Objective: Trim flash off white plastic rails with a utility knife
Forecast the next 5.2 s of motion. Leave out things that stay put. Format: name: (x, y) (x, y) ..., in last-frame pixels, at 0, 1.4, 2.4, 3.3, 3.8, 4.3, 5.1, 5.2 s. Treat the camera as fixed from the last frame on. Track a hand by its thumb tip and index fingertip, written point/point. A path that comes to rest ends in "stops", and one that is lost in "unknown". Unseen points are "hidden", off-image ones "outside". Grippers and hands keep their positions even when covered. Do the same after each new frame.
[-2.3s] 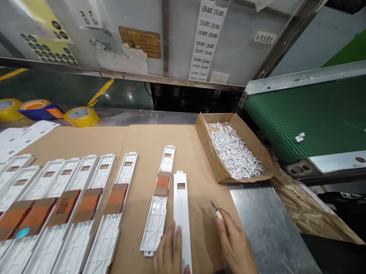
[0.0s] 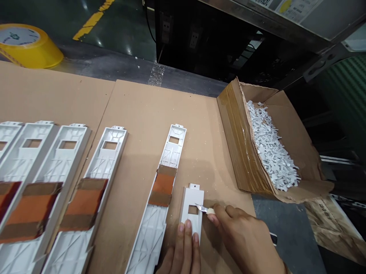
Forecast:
white plastic rail with square window: (189, 245) (189, 248) (189, 248) (190, 248) (190, 259) outside (190, 263) (190, 262)
utility knife with cream handle: (220, 215) (227, 203) (223, 212) (226, 212) (259, 240) outside (225, 256) (224, 254)
left hand: (189, 251)/(196, 234) (201, 272)/(196, 235) (199, 267)/(196, 235) (201, 269)/(196, 235) outside/(207, 266) outside outside/(195, 247) outside/(194, 246)
right hand: (215, 212)/(220, 221) (217, 201)/(227, 207) (215, 211)/(219, 215) (219, 212)/(221, 213) (256, 240)/(241, 230) outside (220, 257)/(216, 249) (220, 253)/(215, 247)

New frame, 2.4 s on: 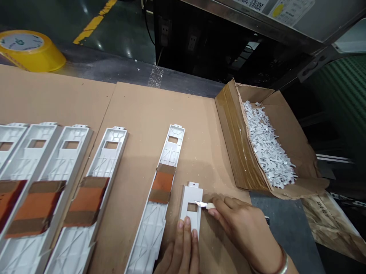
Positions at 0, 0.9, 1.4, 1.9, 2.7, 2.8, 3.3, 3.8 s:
white plastic rail with square window: (188, 244) (188, 244) (189, 254) (215, 272) (189, 258) (189, 258) (189, 258) (189, 254)
utility knife with cream handle: (221, 209) (224, 208) (255, 234) outside (223, 251) (222, 249) (221, 244) (222, 238)
left hand: (198, 261)/(195, 231) (200, 263)/(194, 231) (197, 273)/(205, 261) outside/(230, 267) outside/(194, 243) (188, 273)/(194, 243) (188, 272)/(193, 244) (189, 267)/(194, 245)
right hand: (213, 207)/(217, 212) (217, 208)/(219, 209) (252, 234)/(239, 226) outside (218, 250)/(214, 244) (217, 247)/(214, 242) (216, 243)/(215, 242) (219, 232)/(219, 240)

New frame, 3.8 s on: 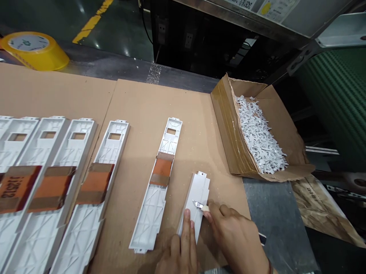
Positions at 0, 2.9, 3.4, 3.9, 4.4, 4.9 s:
white plastic rail with square window: (188, 232) hidden hidden outside hidden hidden

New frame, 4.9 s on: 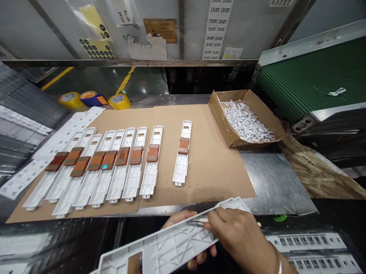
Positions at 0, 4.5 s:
white plastic rail with square window: (176, 244) (172, 170)
utility knife with cream handle: (224, 221) (248, 181)
left hand: (195, 210)/(213, 253) (168, 156)/(183, 157)

